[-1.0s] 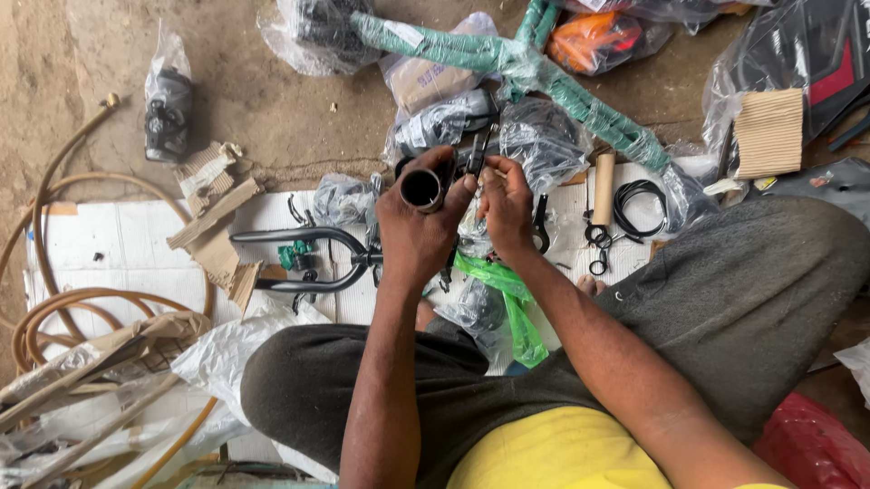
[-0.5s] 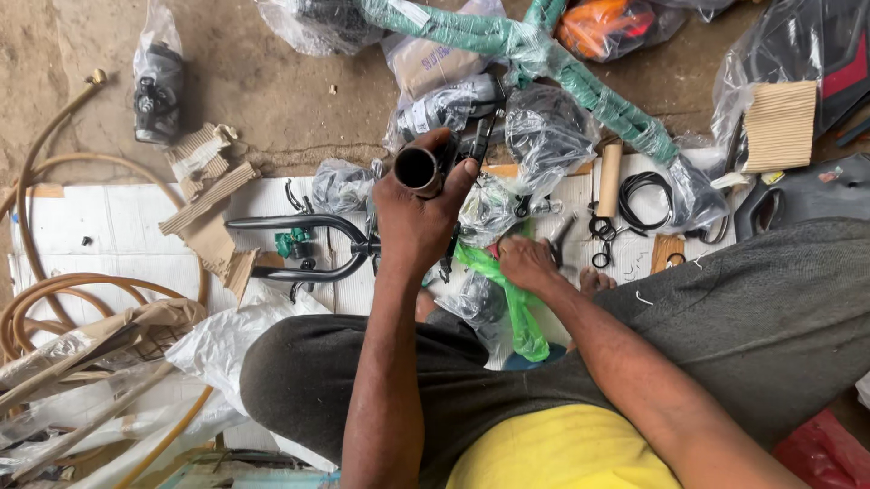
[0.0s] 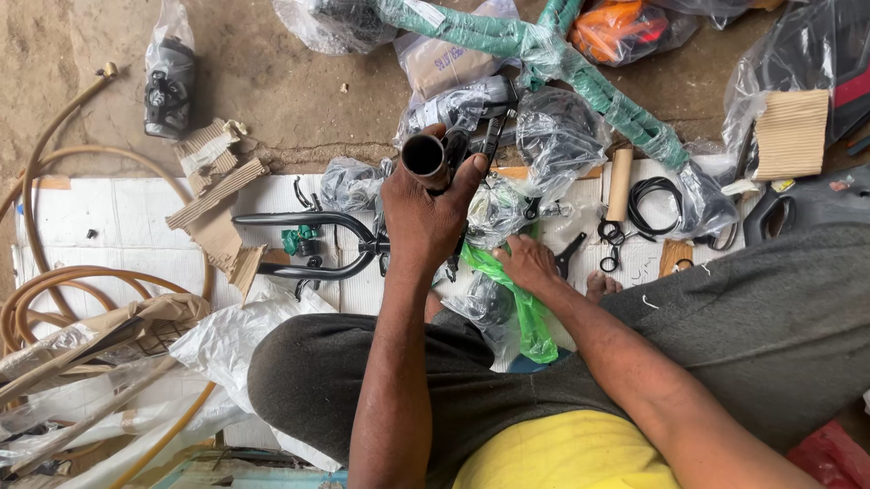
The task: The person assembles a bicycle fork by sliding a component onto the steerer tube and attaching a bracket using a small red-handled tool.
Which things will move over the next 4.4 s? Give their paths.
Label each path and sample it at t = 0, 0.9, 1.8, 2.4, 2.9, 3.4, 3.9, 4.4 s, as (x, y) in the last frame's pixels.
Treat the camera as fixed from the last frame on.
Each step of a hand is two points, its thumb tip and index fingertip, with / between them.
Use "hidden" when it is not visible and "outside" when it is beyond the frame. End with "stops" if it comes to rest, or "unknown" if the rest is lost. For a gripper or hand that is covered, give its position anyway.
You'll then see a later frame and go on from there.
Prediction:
black bicycle fork with steel steerer tube: (440, 153) (429, 167) (457, 149) (471, 137) (438, 131) stops
red three-way hex wrench: hidden (527, 222) (506, 214) (518, 211) (530, 217) (521, 212) (524, 214) (526, 206)
left hand: (482, 162)/(444, 136) (457, 231)/(410, 195) (489, 216)/(441, 184) (492, 217)/(455, 188) (480, 211)/(431, 173) (480, 212)/(431, 176) (482, 211)/(434, 172) (484, 209)/(424, 172)
right hand: (500, 256)/(512, 252) (539, 239)/(531, 210) (518, 236)/(514, 214) (504, 228)/(503, 215) (521, 226)/(524, 211) (519, 224)/(520, 206) (517, 224)/(516, 204) (519, 210)/(508, 213)

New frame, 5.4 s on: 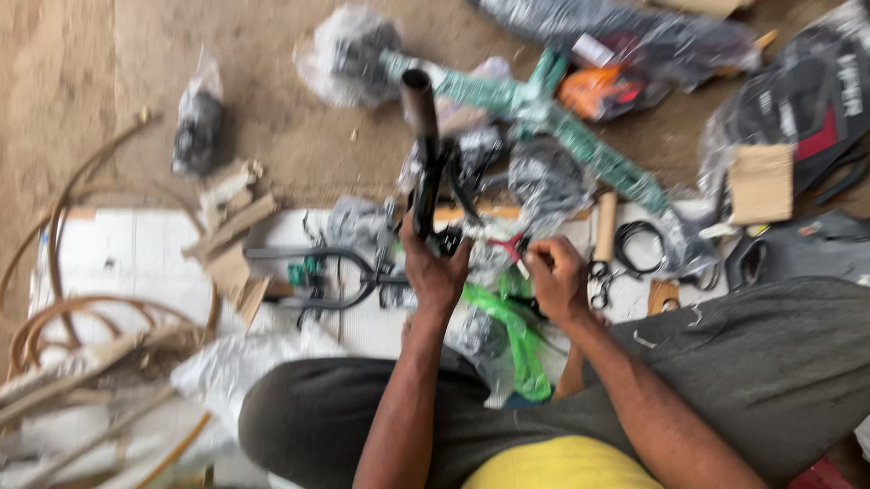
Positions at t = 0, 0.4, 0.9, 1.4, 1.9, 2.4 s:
black bicycle fork with steel steerer tube: (432, 158) (428, 178) (430, 166) (425, 162) (425, 158) (428, 155)
red three-way hex wrench: (511, 246) (510, 245) (504, 255) (501, 236) (500, 242) (508, 223)
right hand: (524, 251)/(525, 246) (510, 248)/(512, 256) (516, 231)/(511, 247) (508, 253)/(505, 251) (508, 229)/(503, 241) (515, 231)/(518, 223)

